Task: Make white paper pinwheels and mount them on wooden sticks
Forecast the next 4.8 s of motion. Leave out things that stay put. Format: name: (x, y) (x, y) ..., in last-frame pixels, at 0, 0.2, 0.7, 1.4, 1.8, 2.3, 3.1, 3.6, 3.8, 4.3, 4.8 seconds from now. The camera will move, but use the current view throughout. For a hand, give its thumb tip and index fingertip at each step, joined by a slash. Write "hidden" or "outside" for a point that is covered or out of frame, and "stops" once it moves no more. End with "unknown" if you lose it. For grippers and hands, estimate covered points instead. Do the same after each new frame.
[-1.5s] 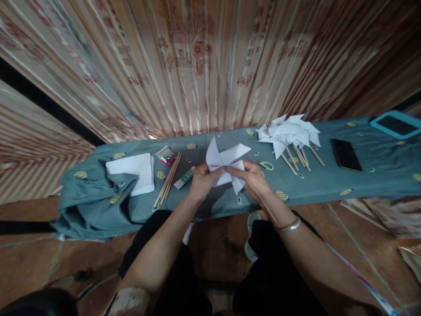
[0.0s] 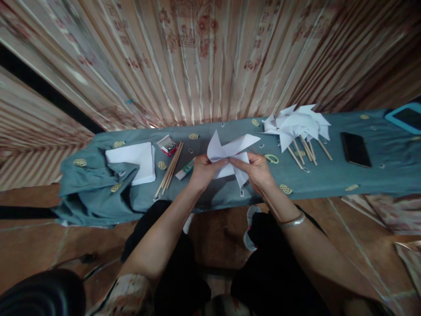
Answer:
left hand: (230, 160)/(226, 158) (230, 161)/(225, 159) (228, 161)/(224, 158) (227, 160)/(224, 159) (226, 161)/(223, 160) (225, 161)/(223, 160) (225, 160)/(223, 158) (226, 163)/(223, 160) (227, 163)/(223, 160) (226, 164)/(222, 160) (222, 167)/(220, 162)

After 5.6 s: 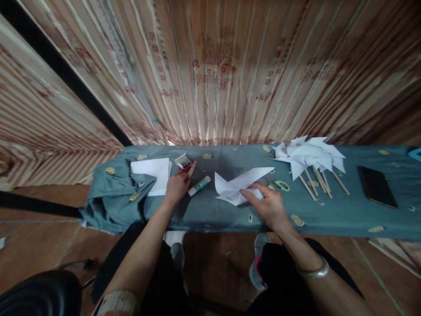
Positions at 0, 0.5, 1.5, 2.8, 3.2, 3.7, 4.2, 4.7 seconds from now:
white paper pinwheel: (237, 189) (238, 189) (264, 195) (262, 193) (262, 189) (251, 180) stops
wooden stick: hidden (185, 180) (237, 187) (237, 189) (236, 188) (227, 191) stops
left hand: (188, 180)/(190, 181) (190, 181)/(192, 181) (236, 191)/(237, 187) (233, 192)/(234, 190) (229, 192)/(232, 189) (226, 194)/(230, 190) stops
right hand: (242, 191)/(242, 191) (241, 190)/(240, 191) (285, 200)/(272, 187) (278, 192)/(267, 182) (271, 187)/(266, 184) (255, 181)/(255, 186) (251, 180)/(250, 182) (251, 180)/(251, 180)

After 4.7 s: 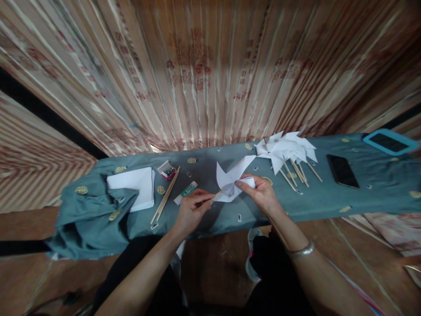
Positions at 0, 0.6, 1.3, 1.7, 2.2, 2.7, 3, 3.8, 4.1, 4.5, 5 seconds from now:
white paper pinwheel: (234, 182) (235, 184) (234, 181) (235, 180) (222, 159) (209, 146) (210, 145) (225, 152) (226, 152) stops
wooden stick: (214, 197) (216, 197) (217, 198) (222, 195) (212, 194) (207, 183) (209, 182) (217, 189) (218, 188) stops
left hand: (212, 201)/(217, 197) (213, 203)/(219, 197) (218, 202)/(221, 202) (221, 203)/(224, 195) (217, 192)/(216, 181) (210, 182)/(207, 175) (212, 185)/(208, 179) (219, 194)/(218, 189) stops
right hand: (236, 184)/(236, 183) (236, 183)/(238, 181) (235, 179)/(234, 178) (235, 177)/(231, 182) (235, 171)/(224, 180) (205, 201)/(205, 208) (208, 200)/(208, 207) (241, 173)/(240, 182) (233, 178)/(232, 187) (257, 164)/(260, 159) (245, 172)/(248, 168)

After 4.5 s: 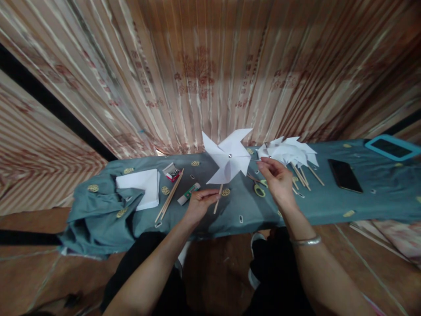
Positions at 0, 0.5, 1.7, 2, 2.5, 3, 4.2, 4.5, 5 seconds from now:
white paper pinwheel: (230, 156) (230, 154) (226, 152) (227, 156) (244, 172) (245, 175) (231, 162) stops
wooden stick: (220, 189) (223, 187) (221, 186) (223, 190) (234, 206) (236, 210) (228, 194) stops
left hand: (221, 197)/(221, 192) (223, 195)/(222, 191) (224, 193)/(222, 190) (227, 198)/(224, 194) (237, 213)/(234, 209) (240, 219)/(237, 214) (231, 203)/(229, 200) stops
right hand: (258, 164)/(260, 160) (246, 172)/(249, 169) (239, 175)/(237, 178) (266, 163)/(266, 162) (257, 168)/(265, 156) (246, 174)/(262, 158) (242, 180)/(246, 189) (232, 185)/(235, 192) (235, 186)/(236, 194)

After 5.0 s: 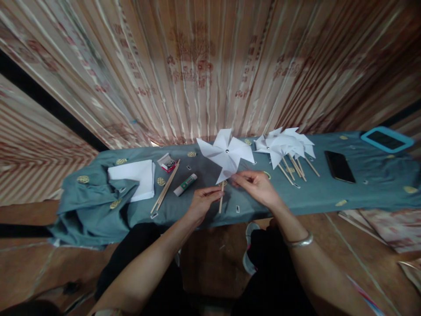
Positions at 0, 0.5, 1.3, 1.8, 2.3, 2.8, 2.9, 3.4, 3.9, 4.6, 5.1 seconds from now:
right hand: (232, 176)/(233, 184) (256, 161)/(255, 161) (232, 173)/(235, 175) (219, 180)/(225, 184) (253, 158)/(253, 155) (244, 165)/(245, 166) (243, 165)/(243, 167) (234, 169)/(235, 172) (238, 165)/(237, 169) (236, 165)/(227, 158) (235, 170)/(226, 160)

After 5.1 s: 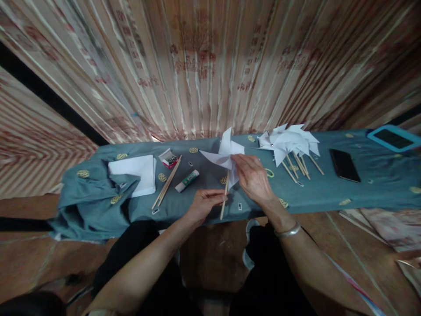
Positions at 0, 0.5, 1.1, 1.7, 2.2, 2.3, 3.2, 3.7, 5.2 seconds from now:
white paper pinwheel: (230, 155) (231, 157) (237, 159) (239, 161) (241, 160) (240, 159) (221, 135) (234, 134) (267, 147)
wooden stick: (226, 188) (226, 188) (229, 189) (229, 191) (228, 191) (227, 190) (224, 169) (235, 169) (273, 171)
left hand: (231, 197)/(228, 193) (228, 198)/(226, 193) (228, 201)/(230, 196) (227, 201)/(231, 197) (225, 199)/(230, 197) (225, 199)/(230, 196) (228, 176)/(226, 172) (239, 176)/(236, 173) (232, 196)/(228, 186)
right hand: (238, 167)/(229, 156) (240, 163)/(232, 158) (244, 159)/(241, 159) (242, 160)/(251, 148) (243, 161)/(260, 145) (242, 160)/(259, 145) (227, 187)/(227, 189) (233, 188)/(234, 192) (278, 174)/(281, 177)

